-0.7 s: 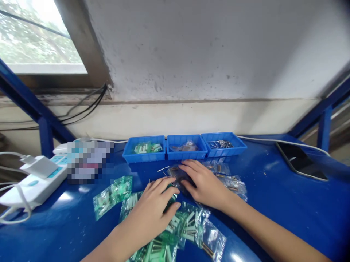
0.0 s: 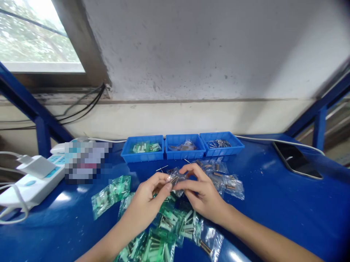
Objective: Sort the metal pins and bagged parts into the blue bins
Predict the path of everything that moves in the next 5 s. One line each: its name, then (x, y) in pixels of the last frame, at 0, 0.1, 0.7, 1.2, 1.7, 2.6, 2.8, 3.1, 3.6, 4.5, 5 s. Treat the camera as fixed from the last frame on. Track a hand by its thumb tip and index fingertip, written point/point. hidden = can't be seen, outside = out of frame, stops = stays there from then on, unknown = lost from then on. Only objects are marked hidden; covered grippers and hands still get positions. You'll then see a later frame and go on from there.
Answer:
clear bag of metal pins: (176, 178) (176, 178) (175, 180) (173, 180) (177, 178) (173, 186) (173, 180) (174, 180) (189, 147) hidden hidden
left hand: (170, 183)/(173, 184) (169, 183)/(169, 184) (162, 184)/(169, 188) (166, 179)/(172, 184) (168, 186)/(174, 185) (161, 184)/(170, 190) (166, 184)/(172, 184) (169, 182)/(171, 184) (174, 188)/(176, 172) (171, 180)/(173, 184) (179, 191)/(179, 193)
right hand: (187, 187)/(173, 191) (187, 189)/(172, 188) (180, 195)/(178, 196) (183, 189)/(170, 187) (183, 178)/(176, 189) (178, 187)/(175, 194) (183, 188)/(174, 182) (185, 198)/(172, 186) (198, 154)/(195, 142) (183, 180)/(180, 183) (182, 182)/(183, 186)

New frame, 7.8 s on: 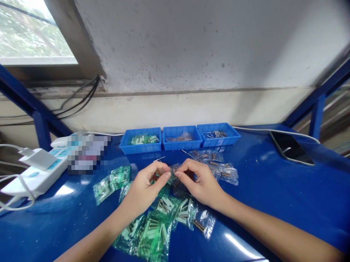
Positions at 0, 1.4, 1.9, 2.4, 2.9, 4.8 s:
clear bag of metal pins: (174, 173) (173, 177) (174, 165) (172, 168) (192, 139) hidden
left hand: (169, 173)/(170, 173) (165, 178)/(164, 184) (163, 165)/(165, 163) (163, 172)/(167, 173) (173, 183)/(178, 170) unknown
right hand: (178, 172)/(177, 178) (177, 170)/(175, 176) (182, 167)/(180, 159) (180, 182)/(175, 159) (199, 147)/(201, 133) (183, 165)/(181, 161)

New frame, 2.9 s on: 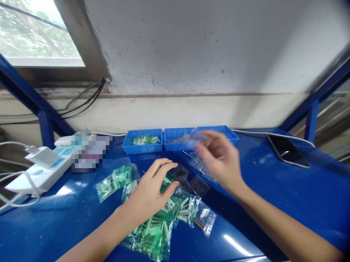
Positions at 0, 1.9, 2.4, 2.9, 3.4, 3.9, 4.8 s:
clear bag of metal pins: hidden (181, 166) (178, 167) (183, 160) (178, 161) (173, 168) (177, 173)
right hand: (200, 147)/(202, 134) (185, 164)/(182, 161) (184, 166)/(181, 163) (189, 161)/(186, 161) (186, 168)/(179, 166) (183, 172)/(174, 169) (187, 172)/(177, 169)

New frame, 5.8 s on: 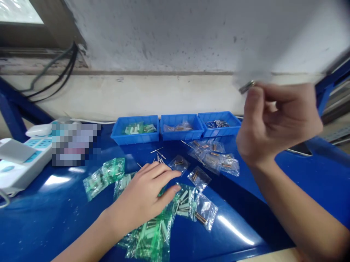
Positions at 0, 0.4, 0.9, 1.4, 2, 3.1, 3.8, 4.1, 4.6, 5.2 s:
green bag of screws and anchors: (186, 202) (186, 202) (176, 164) (172, 162) (181, 151) (174, 164) (174, 166) (172, 163) (175, 170) (170, 167)
green bag of screws and anchors: (152, 239) (152, 239) (152, 239) (152, 239) (159, 208) stops
left hand: (176, 187)/(182, 175) (180, 193)/(180, 183) (163, 168)/(165, 172) (168, 178)/(177, 181) (181, 182)/(175, 187) (159, 170)/(168, 175) (158, 177)/(169, 179) (160, 171)/(168, 169) (156, 177)/(171, 171) (158, 164)/(162, 173)
right hand: (240, 101)/(235, 96) (197, 142)/(190, 144) (188, 152)/(180, 155) (181, 162)/(179, 151) (192, 157)/(189, 151) (181, 172)/(171, 168) (185, 162)/(188, 184) (187, 170)/(175, 167) (184, 167)/(179, 180) (181, 186)/(163, 183)

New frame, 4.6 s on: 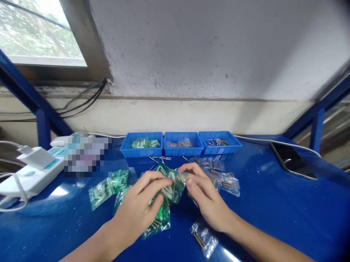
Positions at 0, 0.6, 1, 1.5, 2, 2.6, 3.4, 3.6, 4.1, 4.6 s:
green bag of screws and anchors: (175, 183) (171, 180) (141, 143) hidden hidden hidden hidden hidden hidden hidden
green bag of screws and anchors: hidden hidden (159, 201) (159, 201) (156, 194) (174, 173) (173, 182) (173, 177) (168, 175) (172, 183)
left hand: (158, 189)/(172, 183) (161, 175)/(163, 185) (136, 148)/(135, 141) (160, 222)/(168, 188) (150, 207)/(161, 185) (160, 176)/(165, 180) (160, 184)/(168, 179) (165, 183)/(169, 187) (161, 183)/(164, 186) (163, 181)/(170, 192)
right hand: (183, 180)/(179, 193) (180, 199)/(164, 193) (180, 194)/(173, 187) (183, 186)/(183, 190) (169, 203)/(165, 176) (185, 187)/(172, 181) (181, 178)/(182, 194) (181, 181)/(172, 181) (175, 191)/(169, 181) (180, 187)/(173, 191)

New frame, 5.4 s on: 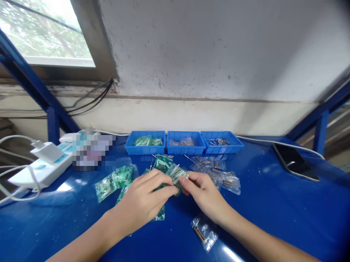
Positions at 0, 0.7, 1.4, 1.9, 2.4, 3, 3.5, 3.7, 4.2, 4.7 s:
green bag of screws and anchors: (177, 178) (175, 175) (168, 180) (146, 142) hidden hidden hidden hidden hidden hidden
green bag of screws and anchors: (155, 212) (155, 212) (155, 212) (155, 212) (155, 212) (150, 211) (178, 169) (170, 175) (177, 177) (174, 174)
left hand: (170, 193)/(178, 193) (164, 178)/(169, 178) (162, 168)/(162, 181) (149, 171)/(151, 175) (160, 180)/(154, 171) (159, 172)/(158, 167) (162, 167)/(160, 178) (161, 166)/(167, 184) (163, 183)/(172, 183) (162, 169)/(168, 183)
right hand: (181, 173)/(183, 192) (182, 187)/(174, 184) (181, 191)/(167, 178) (176, 191)/(169, 182) (175, 199)/(168, 189) (158, 235)/(155, 209) (186, 176)/(182, 181) (184, 185)/(177, 180) (186, 172)/(188, 189) (187, 180)/(178, 177)

